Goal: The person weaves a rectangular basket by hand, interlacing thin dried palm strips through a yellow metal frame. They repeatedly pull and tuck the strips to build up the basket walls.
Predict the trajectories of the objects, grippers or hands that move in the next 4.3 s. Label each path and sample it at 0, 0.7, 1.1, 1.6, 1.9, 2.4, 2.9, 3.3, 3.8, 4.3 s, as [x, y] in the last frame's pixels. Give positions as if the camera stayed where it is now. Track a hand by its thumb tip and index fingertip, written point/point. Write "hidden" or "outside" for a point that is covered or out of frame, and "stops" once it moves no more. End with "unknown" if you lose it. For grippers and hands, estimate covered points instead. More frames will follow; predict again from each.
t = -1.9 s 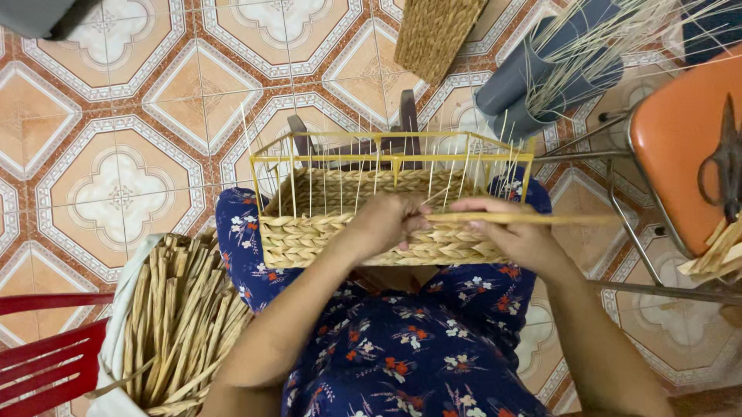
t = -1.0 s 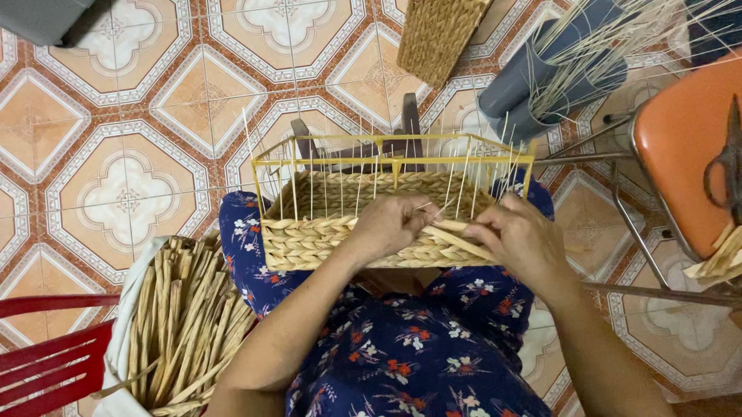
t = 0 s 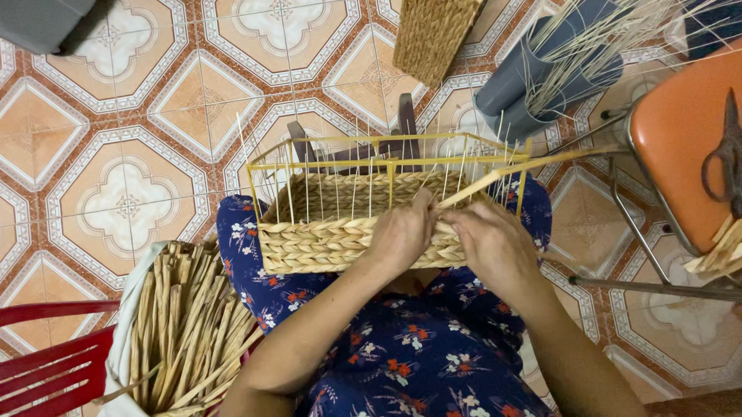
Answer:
shorter dried palm strip: [448, 229] [473, 261] [486, 262] [477, 233] [500, 183] [480, 218] [485, 227] [493, 223] [493, 232] [493, 240]
dried palm strip: [516, 168] [507, 216] [501, 231] [476, 234] [461, 236] [490, 276] [493, 274] [494, 235] [536, 174] [495, 221]
left hand: [433, 208]/[427, 213] [433, 212]/[430, 213] [432, 207]/[436, 205] [451, 233]/[452, 229] [448, 218]/[437, 219] [446, 212]/[443, 218] [438, 203]/[436, 201] [467, 237]/[468, 227] [457, 217]/[452, 208] [468, 212]/[468, 217]
right hand: [451, 217]/[444, 207] [477, 231]/[474, 210] [490, 230]/[498, 227] [482, 241]/[479, 224] [464, 220]/[460, 204] [485, 229]/[493, 211] [497, 239]/[506, 231] [502, 245]/[496, 228] [470, 204]/[466, 188] [507, 225]/[514, 203]

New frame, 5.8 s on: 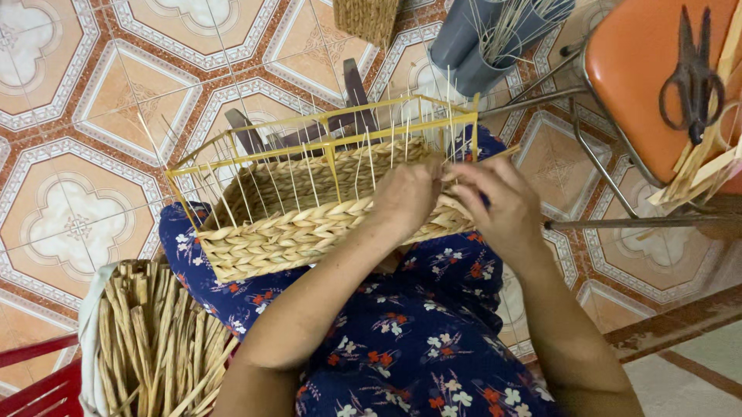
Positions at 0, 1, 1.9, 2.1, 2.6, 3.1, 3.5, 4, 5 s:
woven basket with yellow metal frame: [327, 191] [344, 193] [340, 192] [341, 192] [341, 192] [344, 192] [345, 196] [357, 182] [353, 199]
shorter dried palm strip: [481, 163] [479, 187] [478, 180] [474, 186] [490, 182] [484, 170] [480, 161] [505, 174] [496, 183]
dried palm strip: [454, 204] hidden [482, 193] [485, 197] [492, 194] [491, 206] [491, 215] [507, 228] [507, 228]
left hand: [431, 174]/[436, 175] [471, 190]/[457, 187] [461, 178]/[466, 179] [466, 171]/[467, 172] [463, 204]/[466, 149] [471, 181]/[467, 179] [469, 173]/[470, 173] [420, 196]/[421, 171] [168, 339]/[160, 340]
right hand: [455, 191]/[458, 171] [495, 198]/[493, 185] [494, 182]/[501, 174] [486, 186]/[494, 188] [506, 201]/[506, 192] [475, 152]/[483, 139] [482, 166]/[483, 143] [512, 170]/[519, 166] [525, 177]/[526, 174]

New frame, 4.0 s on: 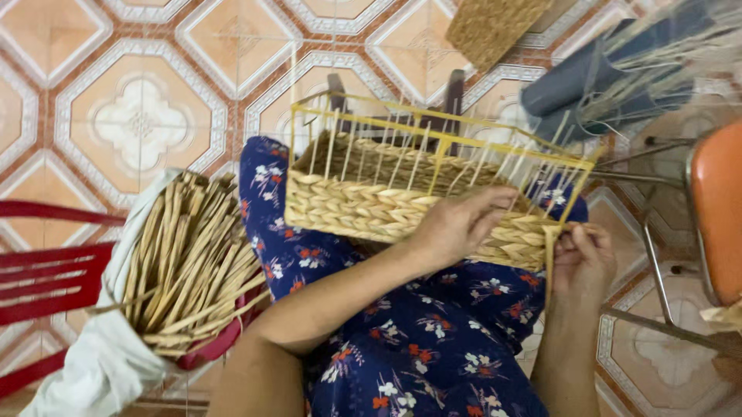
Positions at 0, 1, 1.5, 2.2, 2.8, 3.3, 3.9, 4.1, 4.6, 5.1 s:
woven basket with yellow metal frame: [429, 185] [422, 199] [422, 199] [422, 199] [422, 199] [422, 199] [405, 192] [404, 194] [403, 195] [395, 198]
shorter dried palm strip: [570, 228] [559, 234] [556, 240] [566, 227] [566, 227] [566, 227] [566, 227] [566, 227] [572, 230] [566, 234]
dried palm strip: [550, 264] [550, 264] [550, 264] [550, 264] [550, 264] [550, 264] [552, 285] [549, 271] [551, 295] [553, 291]
long dried palm strip: hidden hidden hidden [237, 275] [301, 261] [705, 221] outside [737, 260] [658, 264] [594, 267]
left hand: [499, 218]/[510, 195] [196, 265]/[189, 264] [208, 259]/[198, 249] [260, 265]/[261, 256] [198, 246]/[174, 234] [267, 184]/[267, 166] [531, 250]/[544, 240] [541, 249]/[545, 241] [534, 241]/[550, 230] [536, 223]/[540, 218]
right hand: [580, 227]/[588, 226] [591, 238]/[595, 236] [588, 236]/[592, 230] [299, 282]/[285, 259] [376, 215]/[365, 215] outside [693, 303]/[690, 284] [582, 281]/[575, 268] [555, 328]/[552, 321] [595, 274]/[596, 260]

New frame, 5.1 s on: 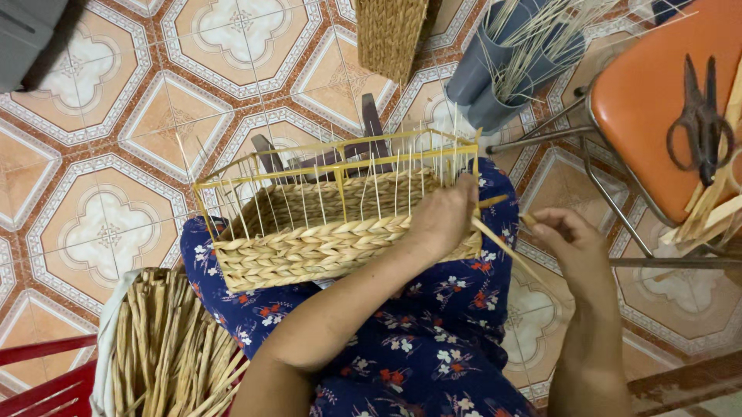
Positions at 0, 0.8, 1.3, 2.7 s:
woven basket with yellow metal frame: [342, 212] [330, 207] [332, 209] [325, 191]
shorter dried palm strip: [493, 200] [480, 199] [474, 203] hidden
dried palm strip: [512, 255] [512, 254] [515, 255] [565, 180]
long dried palm strip: [533, 222] [576, 230] [571, 179] [478, 139]
left hand: [466, 198]/[468, 193] [464, 197]/[461, 191] [463, 197]/[465, 196] [455, 167]/[443, 166]
right hand: [536, 229]/[534, 216] [489, 202]/[487, 194] [481, 205]/[479, 194] [516, 185]/[511, 171]

